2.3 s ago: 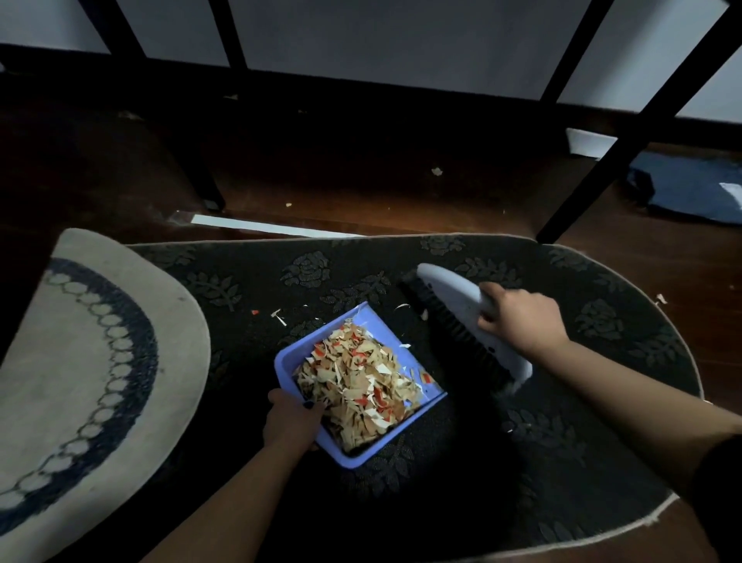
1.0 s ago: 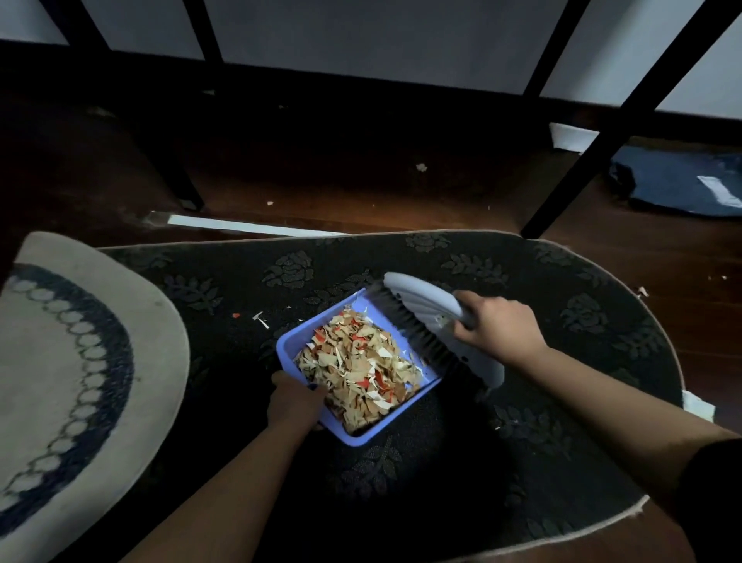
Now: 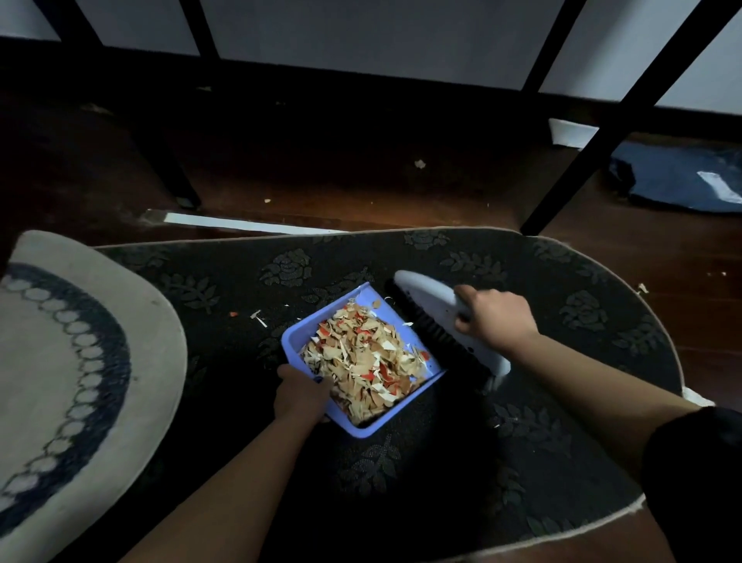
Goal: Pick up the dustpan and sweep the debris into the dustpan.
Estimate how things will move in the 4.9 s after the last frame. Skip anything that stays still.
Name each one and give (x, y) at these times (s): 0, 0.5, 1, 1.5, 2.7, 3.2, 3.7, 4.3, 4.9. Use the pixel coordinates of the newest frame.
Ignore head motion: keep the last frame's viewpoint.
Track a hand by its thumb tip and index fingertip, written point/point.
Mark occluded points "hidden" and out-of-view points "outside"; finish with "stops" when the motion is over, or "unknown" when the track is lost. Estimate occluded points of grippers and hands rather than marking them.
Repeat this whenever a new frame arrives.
blue plastic dustpan: (361, 361) (357, 362) (357, 363) (360, 361) (341, 375) (352, 374) (348, 379) (342, 379) (255, 371)
pale gray hand brush: (450, 326) (456, 316) (450, 316) (446, 329) (430, 353) (468, 327) (464, 333) (438, 341) (394, 301)
pile of paper and cardboard scraps: (362, 361) (358, 362) (357, 362) (360, 360) (342, 375) (350, 374) (347, 378) (342, 379) (253, 372)
left hand: (330, 378)/(293, 368) (320, 378)/(285, 371) (326, 381)/(291, 374) (327, 377)/(293, 370) (306, 392)/(272, 389) (316, 388)/(282, 383) (310, 395)/(274, 388) (303, 396)/(267, 390) (200, 400)/(164, 398)
right hand: (457, 311)/(460, 292) (466, 300)/(471, 282) (463, 302)/(463, 278) (457, 316)/(454, 294) (438, 336)/(432, 308) (474, 310)/(482, 294) (473, 312)/(477, 289) (443, 323)/(454, 303) (393, 275)/(401, 255)

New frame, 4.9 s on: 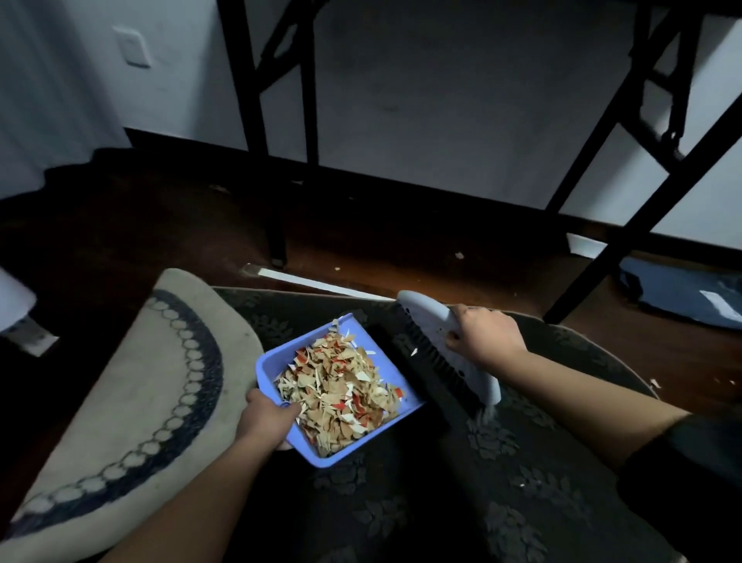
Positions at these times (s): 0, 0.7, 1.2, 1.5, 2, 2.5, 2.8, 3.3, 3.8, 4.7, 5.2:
blue plastic dustpan: (336, 390) (349, 401) (366, 400) (366, 401) (363, 402) (329, 402) (280, 413) (247, 406) (236, 397) (249, 389) (237, 407)
pale gray hand brush: (448, 348) (456, 360) (443, 385) (458, 375) (440, 394) (412, 382) (370, 374) (293, 383) (282, 364) (269, 432) (338, 343)
pile of paper and cardboard scraps: (335, 390) (348, 400) (365, 399) (366, 399) (364, 401) (331, 401) (282, 411) (247, 413) (237, 399) (249, 380) (238, 408)
left hand: (298, 405)/(270, 400) (318, 409)/(292, 408) (336, 407)/(308, 401) (335, 408)/(308, 401) (334, 411)/(307, 403) (302, 417)/(274, 416) (249, 436)/(222, 444) (228, 437)/(198, 446) (217, 430)/(193, 439) (221, 430)/(196, 435) (210, 439)/(168, 449)
right hand: (450, 328)/(454, 317) (459, 340)/(467, 336) (447, 371)/(451, 359) (465, 361)/(466, 344) (443, 384)/(449, 371) (417, 368)/(422, 349) (374, 359)/(380, 338) (309, 396)/(305, 357) (308, 372)/(303, 329) (314, 431)/(296, 404) (353, 332)/(354, 301)

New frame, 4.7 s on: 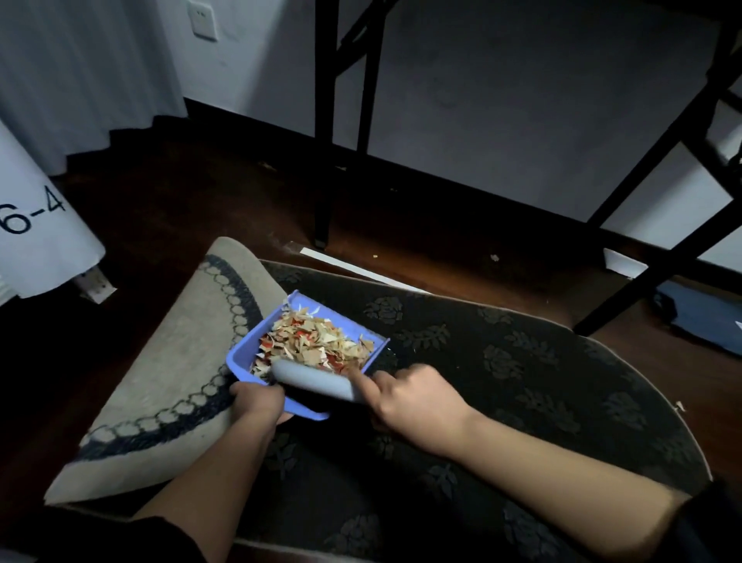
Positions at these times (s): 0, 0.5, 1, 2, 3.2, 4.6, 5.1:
blue plastic dustpan: (306, 354) (295, 369) (311, 390) (315, 385) (306, 385) (312, 387) (314, 383)
pale gray hand brush: (342, 390) (405, 320) (428, 351) (397, 362) (397, 349) (418, 332) (394, 340)
pile of paper and cardboard scraps: (307, 346) (296, 370) (311, 390) (315, 384) (307, 385) (313, 386) (314, 382)
left hand: (281, 386)/(257, 388) (272, 393)/(233, 397) (278, 396)/(243, 396) (287, 393)/(248, 390) (280, 395)/(245, 399) (282, 396)/(246, 395) (280, 395)/(252, 395)
right hand: (383, 395)/(366, 369) (422, 312)/(423, 284) (431, 331)/(438, 325) (400, 357)/(402, 338) (403, 337)/(409, 327) (426, 324)/(434, 316) (398, 334)/(393, 316)

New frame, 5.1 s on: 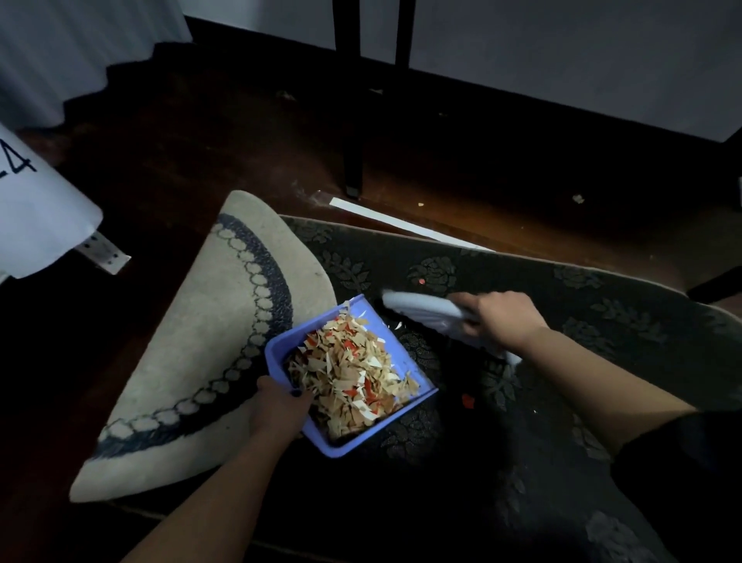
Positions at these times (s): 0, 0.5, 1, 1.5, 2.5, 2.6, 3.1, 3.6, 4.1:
pale gray hand brush: (449, 324) (476, 303) (456, 322) (468, 286) (471, 278) (479, 282) (415, 308) (452, 275) (422, 307)
left hand: (308, 391)/(275, 389) (308, 391)/(275, 388) (310, 388)/(280, 389) (310, 391)/(276, 393) (313, 391)/(274, 398) (314, 393)/(278, 398) (316, 393)/(279, 400) (314, 394)/(273, 403) (310, 398)/(273, 408)
right hand: (455, 317)/(448, 291) (482, 289)/(491, 276) (469, 310)/(459, 282) (480, 270)/(485, 254) (481, 266)/(491, 250) (486, 264)/(493, 254) (420, 305)/(412, 281) (457, 261)/(465, 246) (434, 304)/(423, 276)

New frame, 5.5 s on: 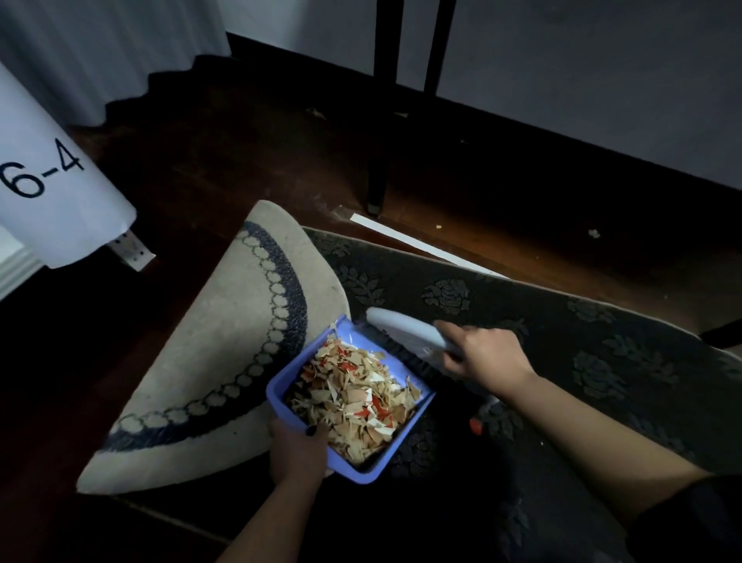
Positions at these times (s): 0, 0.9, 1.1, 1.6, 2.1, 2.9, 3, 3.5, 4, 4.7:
blue plastic dustpan: (350, 399) (385, 434) (386, 434) (384, 437) (383, 440) (381, 439) (381, 439) (372, 449) (367, 455) (387, 489)
pale gray hand brush: (429, 348) (438, 354) (449, 336) (438, 367) (446, 355) (441, 371) (432, 378) (457, 402) (531, 510) (630, 510)
pile of paper and cardboard scraps: (352, 399) (383, 433) (385, 432) (383, 436) (381, 439) (380, 438) (380, 438) (371, 448) (370, 459) (386, 487)
left hand: (324, 422)/(282, 423) (374, 473)/(341, 491) (372, 478)/(341, 496) (374, 478)/(342, 496) (370, 482)/(339, 498) (370, 479)/(335, 495) (371, 478)/(336, 491) (355, 497)/(322, 500) (343, 510)/(310, 497) (346, 518)/(307, 497)
right hand: (437, 347)/(431, 313) (449, 348)/(429, 320) (460, 336)/(446, 301) (451, 354)/(433, 325) (456, 354)/(447, 327) (450, 368)/(439, 339) (444, 377)/(432, 346) (479, 413)/(467, 367) (564, 496)/(558, 428) (660, 493)/(668, 454)

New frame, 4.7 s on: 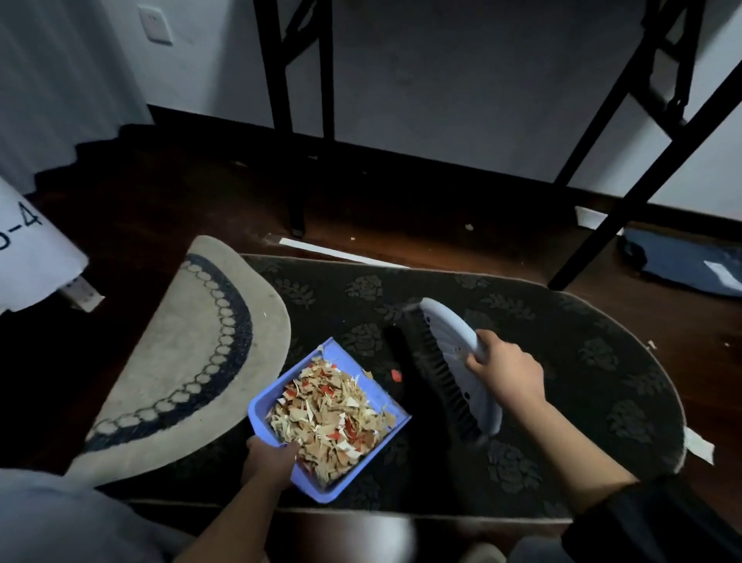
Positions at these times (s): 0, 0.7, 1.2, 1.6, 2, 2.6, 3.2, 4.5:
blue plastic dustpan: (328, 420) (337, 430) (341, 430) (335, 433) (330, 437) (337, 431) stops
pale gray hand brush: (460, 366) (420, 403) (452, 400) (416, 402) (454, 388) (422, 397) (413, 408) (419, 401)
pile of paper and cardboard scraps: (327, 419) (338, 429) (341, 430) (336, 432) (329, 437) (338, 430) stops
right hand: (469, 348)/(476, 330) (422, 391)/(426, 376) (451, 385)/(457, 373) (418, 394)/(424, 377) (456, 373)/(465, 360) (426, 388)/(433, 369) (412, 403)/(419, 384) (424, 396)/(427, 374)

